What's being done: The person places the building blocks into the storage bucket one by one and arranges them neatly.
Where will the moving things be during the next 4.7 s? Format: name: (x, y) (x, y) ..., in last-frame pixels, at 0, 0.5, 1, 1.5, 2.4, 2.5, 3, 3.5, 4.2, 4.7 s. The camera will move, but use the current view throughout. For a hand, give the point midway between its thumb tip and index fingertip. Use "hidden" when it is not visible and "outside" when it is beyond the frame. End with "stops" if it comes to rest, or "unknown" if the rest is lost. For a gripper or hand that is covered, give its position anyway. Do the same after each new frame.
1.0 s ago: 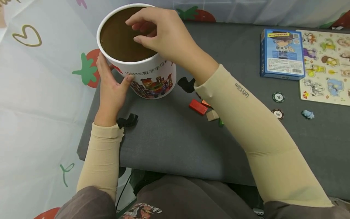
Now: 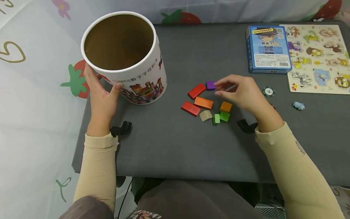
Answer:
green block: (217, 119) (216, 118) (217, 120) (222, 118) (192, 79) (187, 76) (164, 59) (138, 39) (118, 36) (113, 47)
right hand: (211, 92) (207, 119) (206, 122) (206, 115) (186, 83) (181, 81) (161, 65) (135, 47) (117, 46) (114, 56)

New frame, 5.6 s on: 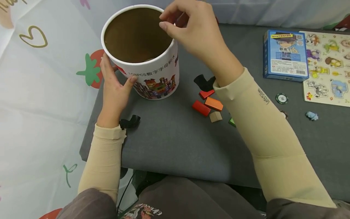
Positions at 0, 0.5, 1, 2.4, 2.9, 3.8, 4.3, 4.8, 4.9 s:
red rectangular block: (201, 108) (201, 108) (200, 110) (198, 84) (190, 51) (137, 28) (134, 39) hidden hidden
right hand: (161, 30) (187, 70) (189, 103) (190, 86) (181, 53) (134, 32) (132, 41) (153, 31) (165, 37)

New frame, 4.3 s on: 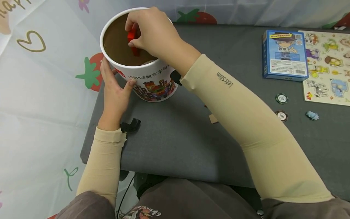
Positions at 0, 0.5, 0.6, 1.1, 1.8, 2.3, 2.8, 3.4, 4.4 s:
purple cube block: hidden hidden hidden hidden (224, 87) (222, 82) (199, 52) (139, 30) hidden
right hand: (130, 44) (151, 34) (164, 39) (200, 78) (214, 91) (211, 86) (189, 57) (132, 37) (129, 47)

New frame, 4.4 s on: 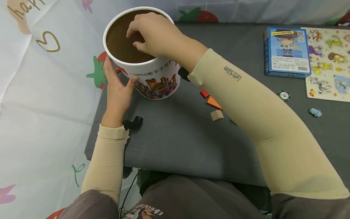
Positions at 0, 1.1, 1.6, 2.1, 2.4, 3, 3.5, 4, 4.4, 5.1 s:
yellow cube block: hidden (238, 104) (238, 103) (219, 75) (203, 53) (158, 36) (142, 37) (141, 45) (137, 44) hidden
right hand: (133, 46) (228, 101) (230, 103) (215, 77) (196, 58) (153, 43) (138, 45) (139, 49) (136, 47) (192, 57)

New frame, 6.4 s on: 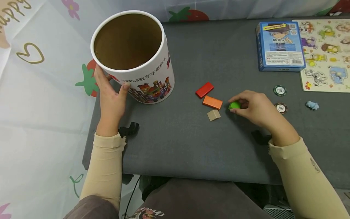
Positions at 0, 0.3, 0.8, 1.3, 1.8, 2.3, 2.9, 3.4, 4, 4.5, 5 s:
green rounded block: (235, 106) (223, 96) (183, 65) (138, 44) (124, 47) hidden hidden hidden hidden hidden hidden
natural wood block: (214, 115) (214, 115) (214, 115) (214, 115) (214, 115) (214, 115) (214, 115) (214, 115) (210, 120) (193, 102) (162, 59)
right hand: (224, 108) (214, 98) (177, 71) (135, 51) (124, 54) (119, 52) (171, 81) (199, 111) (205, 121) (188, 104) (156, 64)

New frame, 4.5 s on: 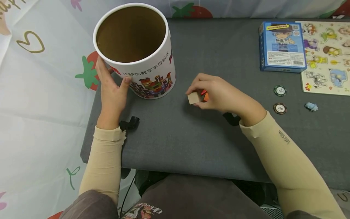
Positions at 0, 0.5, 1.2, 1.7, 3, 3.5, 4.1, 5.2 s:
natural wood block: (194, 98) (165, 53) (126, 43) (133, 56) hidden hidden hidden hidden
red rectangular block: (203, 92) (203, 92) (203, 92) hidden (202, 88) (201, 87) (203, 61) (126, 40)
right hand: (189, 101) (159, 59) (125, 49) (125, 47) (193, 87) (193, 92) (192, 67) (129, 50)

